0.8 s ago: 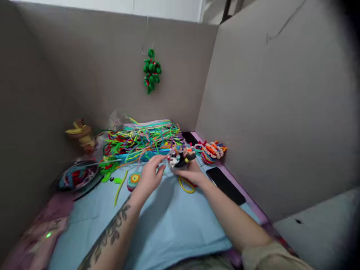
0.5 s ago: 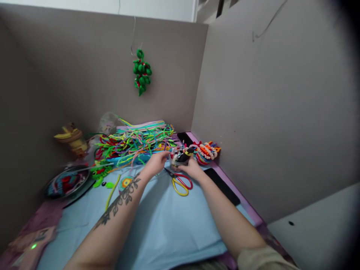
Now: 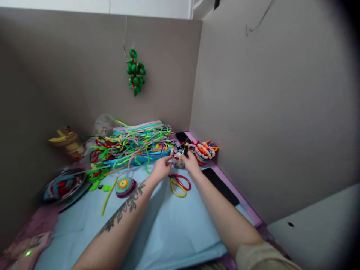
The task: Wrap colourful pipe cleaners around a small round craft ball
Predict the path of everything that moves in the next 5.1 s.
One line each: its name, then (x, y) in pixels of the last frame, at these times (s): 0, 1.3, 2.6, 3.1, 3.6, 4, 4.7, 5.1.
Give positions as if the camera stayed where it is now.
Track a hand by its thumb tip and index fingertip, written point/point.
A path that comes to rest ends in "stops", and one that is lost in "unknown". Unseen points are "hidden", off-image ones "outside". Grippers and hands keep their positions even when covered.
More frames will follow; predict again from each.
red marker: hidden (187, 162) (159, 190) (157, 195) (160, 195) (164, 182) (161, 184) (159, 188)
left hand: (170, 165)/(174, 158) (145, 179)/(147, 187) (139, 182)/(142, 183) (140, 183)/(143, 183) (141, 183)/(144, 183) (143, 183)/(145, 183) (151, 190)/(154, 189) (152, 190)/(156, 193)

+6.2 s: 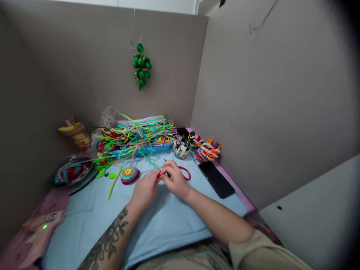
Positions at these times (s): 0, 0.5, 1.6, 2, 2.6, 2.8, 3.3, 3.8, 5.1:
red marker: (159, 175) (151, 171) (153, 174) (151, 173) (154, 178) (154, 178) (144, 183) (142, 180) (147, 181)
left hand: (158, 179)/(162, 175) (149, 174)/(153, 172) (155, 177)/(159, 173) (151, 177)/(154, 174) (155, 181)/(159, 178) (154, 182)/(159, 179) (153, 181)/(152, 176) (146, 178)/(152, 172) (151, 179)/(152, 185)
right hand: (162, 176)/(161, 178) (164, 170)/(163, 172) (157, 172)/(156, 175) (163, 168)/(162, 170) (159, 177)/(155, 180) (159, 178)/(156, 181) (169, 160)/(166, 162) (176, 146)/(173, 147) (161, 166)/(161, 167)

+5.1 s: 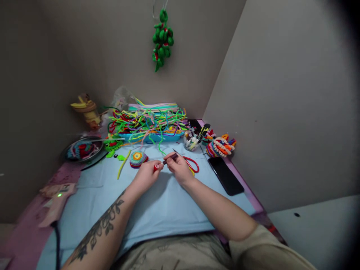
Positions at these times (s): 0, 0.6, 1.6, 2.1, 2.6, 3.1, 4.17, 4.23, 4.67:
red marker: (156, 167) (138, 161) (139, 163) (144, 164) (150, 169) (156, 169) (170, 137) (172, 134) (188, 138)
dark brown marker: (170, 158) (170, 159) (172, 161) (179, 156) (169, 162) (170, 161) hidden hidden hidden
left hand: (160, 165)/(160, 172) (146, 157)/(148, 163) (147, 159)/(149, 164) (152, 162)/(152, 167) (159, 167)/(159, 169) (163, 166)/(163, 170) (176, 135)/(178, 134) (178, 134)/(179, 133) (190, 142)/(190, 139)
right hand: (172, 154)/(171, 155) (168, 159)/(169, 158) (169, 164)/(167, 164) (174, 158)/(174, 158) (164, 164)/(164, 161) (165, 164)/(164, 161) (186, 131)/(185, 132) (187, 128)/(186, 128) (207, 119)/(206, 121)

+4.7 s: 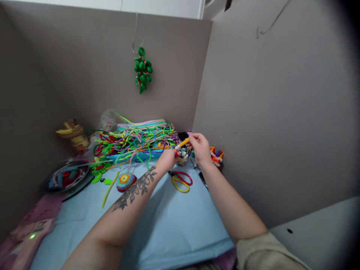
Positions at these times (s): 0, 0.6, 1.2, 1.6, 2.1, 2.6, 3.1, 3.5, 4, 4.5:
red marker: (177, 154) (134, 183) (125, 185) (129, 186) (139, 190) (141, 175) (162, 149) (154, 154) (160, 161) (153, 162)
orange marker: (183, 143) (180, 160) (163, 179) (164, 176) (158, 182) (160, 164) (171, 151) (161, 159) hidden hidden
left hand: (179, 159)/(179, 156) (142, 178)/(142, 185) (132, 180)/(135, 184) (137, 183)/(138, 186) (147, 189)/(148, 189) (151, 171)/(152, 170) (166, 148)/(167, 148) (156, 155)/(157, 156) (167, 160)/(167, 160) (163, 161)/(163, 157)
right hand: (190, 137)/(190, 138) (175, 159)/(174, 164) (160, 184)/(158, 186) (161, 182)/(159, 183) (153, 185)/(152, 182) (167, 169)/(166, 162) (176, 154)/(176, 150) (182, 143)/(182, 144) (179, 149)/(178, 146) (181, 152)/(183, 153)

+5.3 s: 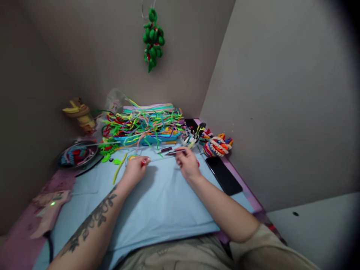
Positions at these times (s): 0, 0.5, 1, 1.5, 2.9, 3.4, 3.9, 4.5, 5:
red marker: (142, 163) (139, 163) (143, 165) (149, 169) (159, 162) (157, 161) (156, 158) (156, 162) (141, 156)
dark purple marker: (175, 152) (172, 161) (175, 159) (169, 160) (166, 152) stops
yellow marker: hidden hidden hidden hidden (199, 129) (196, 128) (163, 151) (174, 156) (172, 159)
left hand: (149, 160)/(151, 163) (146, 160)/(147, 163) (149, 162)/(151, 163) (156, 167)/(159, 167) (158, 161)/(162, 157) (161, 158)/(164, 157) (161, 158)/(164, 156) (160, 160)/(161, 166) (148, 154)/(147, 161)
right hand: (177, 153)/(175, 152) (168, 163)/(167, 163) (171, 162)/(170, 163) (170, 159)/(168, 157) (199, 139)/(195, 138) (205, 125)/(204, 126) (163, 159)/(166, 152) (171, 154)/(170, 154) (168, 163)/(167, 166)

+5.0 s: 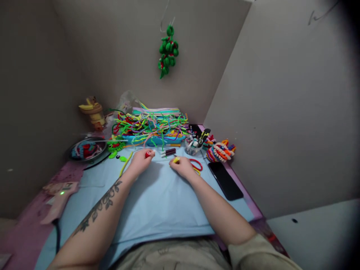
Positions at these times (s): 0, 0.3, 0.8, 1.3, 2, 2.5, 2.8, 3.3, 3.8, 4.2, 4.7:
red marker: (148, 154) (149, 156) (159, 164) (159, 165) (160, 164) (164, 171) (165, 174) (161, 157) (165, 166) (161, 163) (167, 165)
yellow marker: (176, 160) (178, 159) (182, 157) (191, 158) (207, 170) (186, 165) (180, 168) (169, 152) (170, 158) (166, 157) hidden
black marker: hidden hidden hidden hidden hidden hidden hidden hidden hidden (195, 134) (180, 155)
left hand: (154, 153)/(153, 160) (154, 154)/(152, 161) (168, 165)/(169, 166) (165, 164)/(166, 165) (168, 163)/(167, 164) (173, 170)/(174, 172) (171, 171)/(172, 176) (164, 155)/(162, 149) (167, 165)/(171, 160) (160, 161)/(166, 159) (171, 162)/(172, 162)
right hand: (171, 164)/(171, 166) (174, 164)/(172, 165) (178, 161)/(179, 157) (183, 163)/(184, 160) (200, 175)/(201, 174) (179, 167)/(180, 164) (175, 170)/(175, 167) (204, 135)/(199, 134) (192, 137)/(191, 133) (198, 131)/(197, 130) (185, 151)/(186, 152)

